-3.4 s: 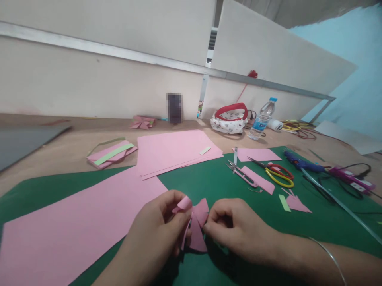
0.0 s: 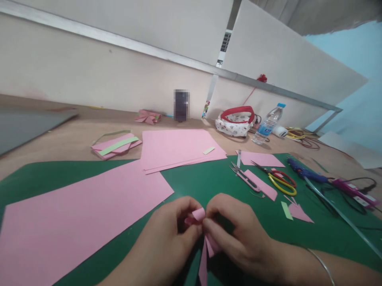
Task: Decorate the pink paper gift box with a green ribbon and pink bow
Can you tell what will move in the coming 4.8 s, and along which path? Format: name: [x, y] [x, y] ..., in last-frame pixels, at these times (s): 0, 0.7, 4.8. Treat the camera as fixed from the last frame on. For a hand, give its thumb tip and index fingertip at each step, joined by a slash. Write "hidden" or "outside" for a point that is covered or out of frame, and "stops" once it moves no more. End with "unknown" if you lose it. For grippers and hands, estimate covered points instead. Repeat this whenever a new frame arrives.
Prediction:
pink paper bow: [203, 230] [203, 230] [189, 195]
metal thread snips: [245, 178] [245, 178] [245, 165]
left hand: [203, 224]/[203, 228] [203, 235]/[200, 228] [193, 192]/[197, 197]
right hand: [207, 219]/[209, 228] [211, 221]/[213, 229] [251, 171]/[249, 169]

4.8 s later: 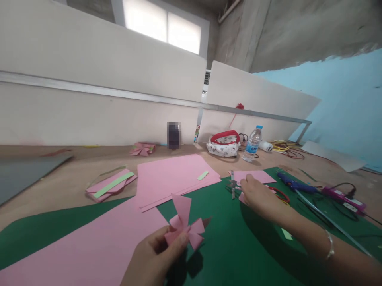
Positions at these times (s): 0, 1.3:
pink paper bow: [187, 229] [176, 222]
metal thread snips: [236, 188] [200, 226]
left hand: [190, 225]/[195, 230] [185, 224]/[190, 219]
right hand: [244, 191]/[243, 190] [208, 233]/[202, 231]

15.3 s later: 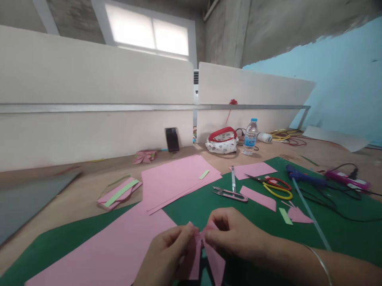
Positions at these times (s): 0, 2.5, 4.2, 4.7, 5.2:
pink paper bow: [202, 242] [203, 254] [203, 256] [203, 254] [203, 253]
blue hot glue gun: [306, 177] [264, 197] [264, 204] [309, 164] [306, 167]
left hand: [198, 227]/[192, 250] [199, 259]/[200, 252] [197, 261]/[200, 257] unknown
right hand: [210, 240]/[215, 238] [266, 213]/[261, 200] [265, 214]/[265, 216] [312, 166]/[311, 162] [250, 189]/[246, 189]

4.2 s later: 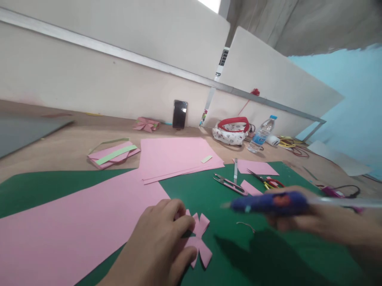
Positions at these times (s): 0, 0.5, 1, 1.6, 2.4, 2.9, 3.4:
pink paper bow: [196, 240] [196, 238] [195, 236] [194, 222] [190, 196] [202, 186] [196, 192]
blue hot glue gun: [272, 204] [314, 177] [317, 179] [322, 183] stops
right hand: [273, 215]/[271, 216] [317, 179]/[317, 175] [255, 186]/[251, 185] [202, 219]/[195, 218] [191, 193]/[198, 195] [210, 181]/[211, 189] [207, 185]/[204, 190]

